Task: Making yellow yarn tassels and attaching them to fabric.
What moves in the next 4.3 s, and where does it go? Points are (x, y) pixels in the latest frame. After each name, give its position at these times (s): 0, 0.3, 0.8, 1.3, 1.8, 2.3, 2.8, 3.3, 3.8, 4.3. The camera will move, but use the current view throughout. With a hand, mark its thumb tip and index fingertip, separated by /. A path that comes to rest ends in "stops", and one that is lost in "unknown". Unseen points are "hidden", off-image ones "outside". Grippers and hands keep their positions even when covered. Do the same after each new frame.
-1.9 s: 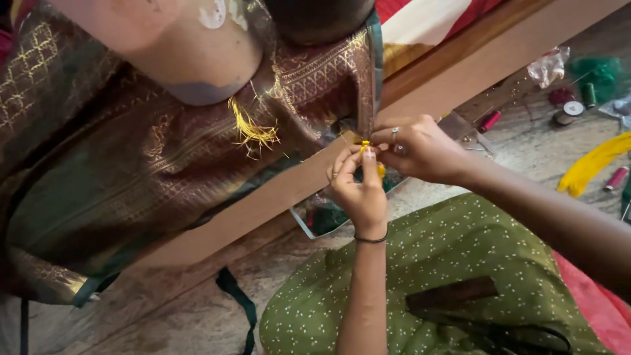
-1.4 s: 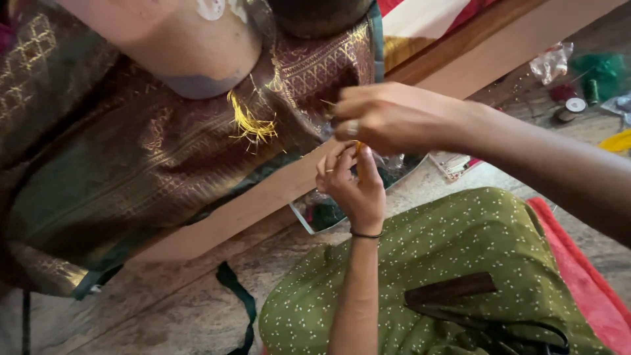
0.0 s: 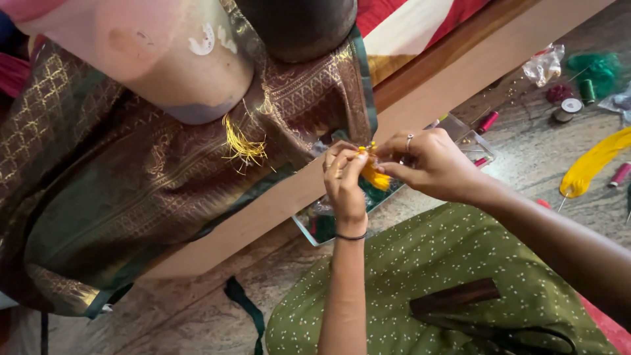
left hand: (362, 157)/(365, 161) (364, 156)/(364, 157) (377, 157)/(364, 145) (354, 147)/(353, 148) (367, 151)/(363, 148) (362, 149)/(363, 151) (365, 143)/(365, 146) (364, 144)/(363, 140) (361, 147)/(357, 144) (363, 147)/(362, 145)
right hand: (383, 167)/(378, 155) (373, 145)/(374, 147) (372, 144)/(372, 148) (375, 160)/(376, 157) (378, 149)/(378, 142) (379, 154)/(380, 152) (380, 162)/(378, 161) (377, 142)/(380, 116) (385, 143)/(382, 134) (375, 158)/(376, 147)

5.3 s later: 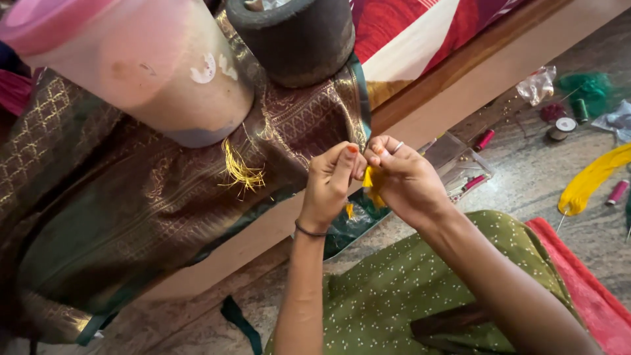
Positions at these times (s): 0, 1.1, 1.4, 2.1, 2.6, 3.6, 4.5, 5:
yellow yarn tassel bundle: (373, 187) (373, 202) (344, 194) (350, 205) (396, 178) (369, 233) (361, 219) (359, 226)
large black-handled scissors: hidden (512, 326) (463, 262) (436, 249) (469, 242) (492, 221) (447, 191) (447, 188)
left hand: (351, 147)/(356, 172) (341, 197)/(338, 196) (327, 198)/(330, 194) (327, 198)/(330, 200) (361, 179)/(354, 171) (365, 205)/(378, 207) (352, 204)/(365, 208) (351, 201)/(363, 206)
right hand: (381, 149)/(377, 153) outside/(522, 333) (500, 314)/(494, 295) (461, 287)/(457, 280) (491, 287)/(508, 282) (531, 281)/(533, 244) (496, 238)/(486, 197) (499, 231)/(503, 196)

